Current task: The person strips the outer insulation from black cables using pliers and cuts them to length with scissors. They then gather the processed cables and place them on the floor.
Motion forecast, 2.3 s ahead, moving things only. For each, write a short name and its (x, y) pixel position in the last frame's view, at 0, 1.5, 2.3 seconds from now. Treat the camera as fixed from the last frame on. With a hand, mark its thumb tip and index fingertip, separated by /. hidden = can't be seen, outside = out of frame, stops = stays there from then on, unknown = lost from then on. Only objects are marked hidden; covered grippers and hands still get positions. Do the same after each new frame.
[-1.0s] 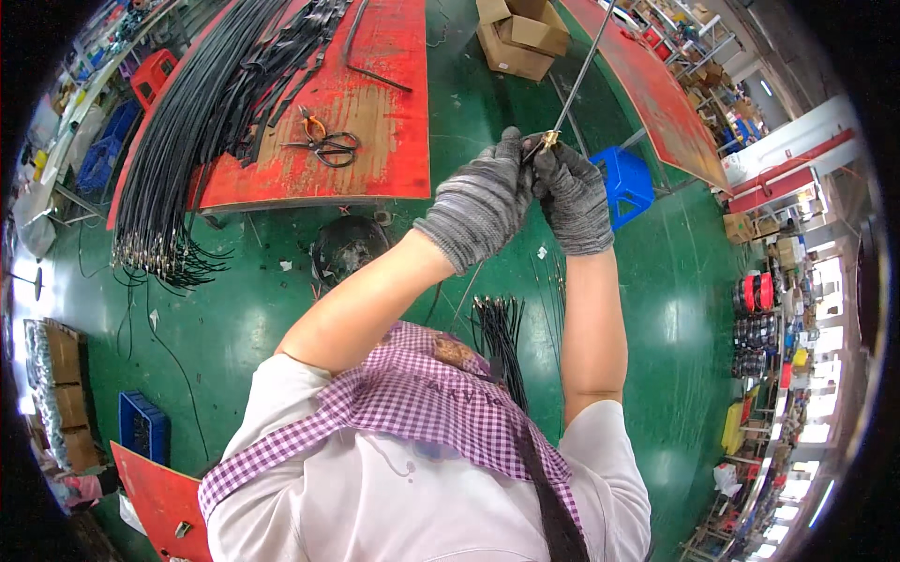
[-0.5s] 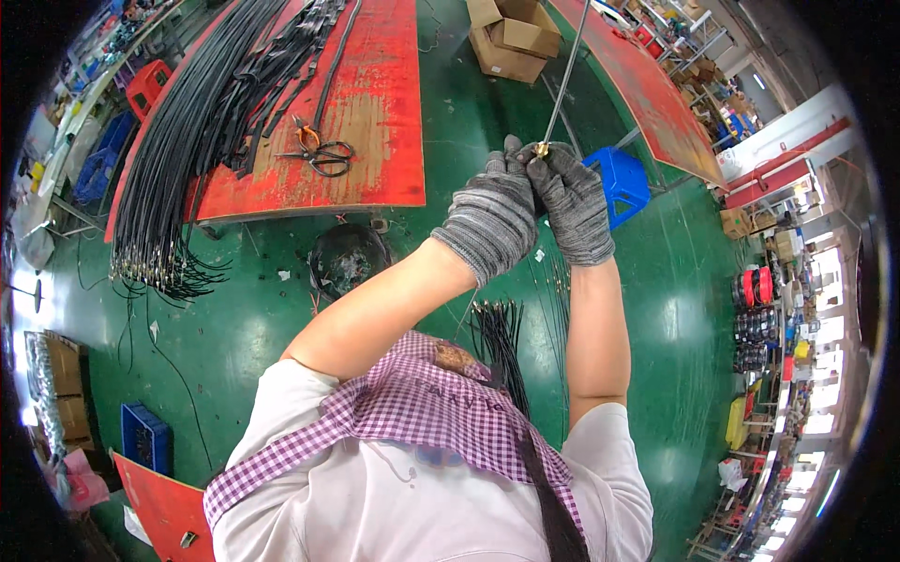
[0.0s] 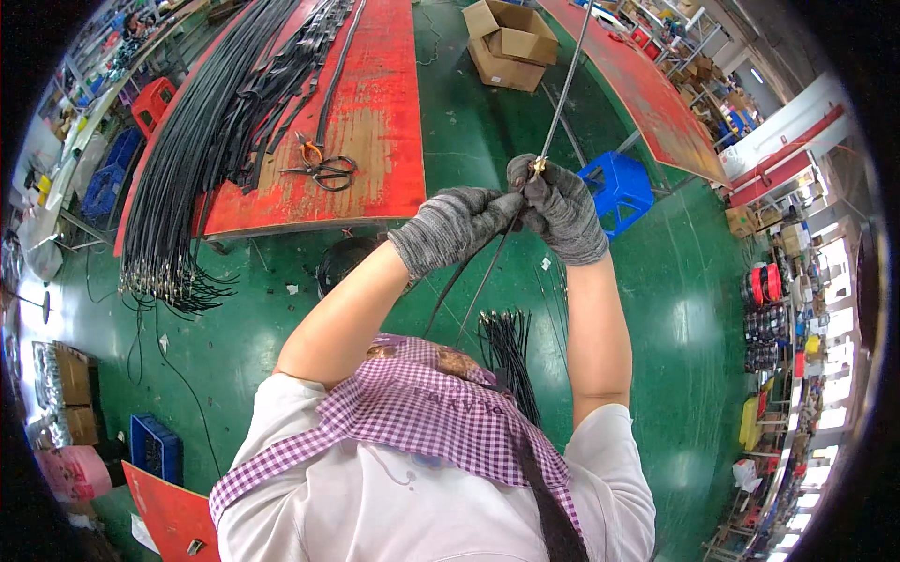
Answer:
black cable with brass end fitting: (539, 166) (517, 153) (354, 204)
left hand: (512, 209)/(505, 213) (505, 186)/(510, 172) (353, 227)/(352, 218)
right hand: (531, 182)/(516, 183) (516, 166)/(502, 163) (355, 189)/(352, 195)

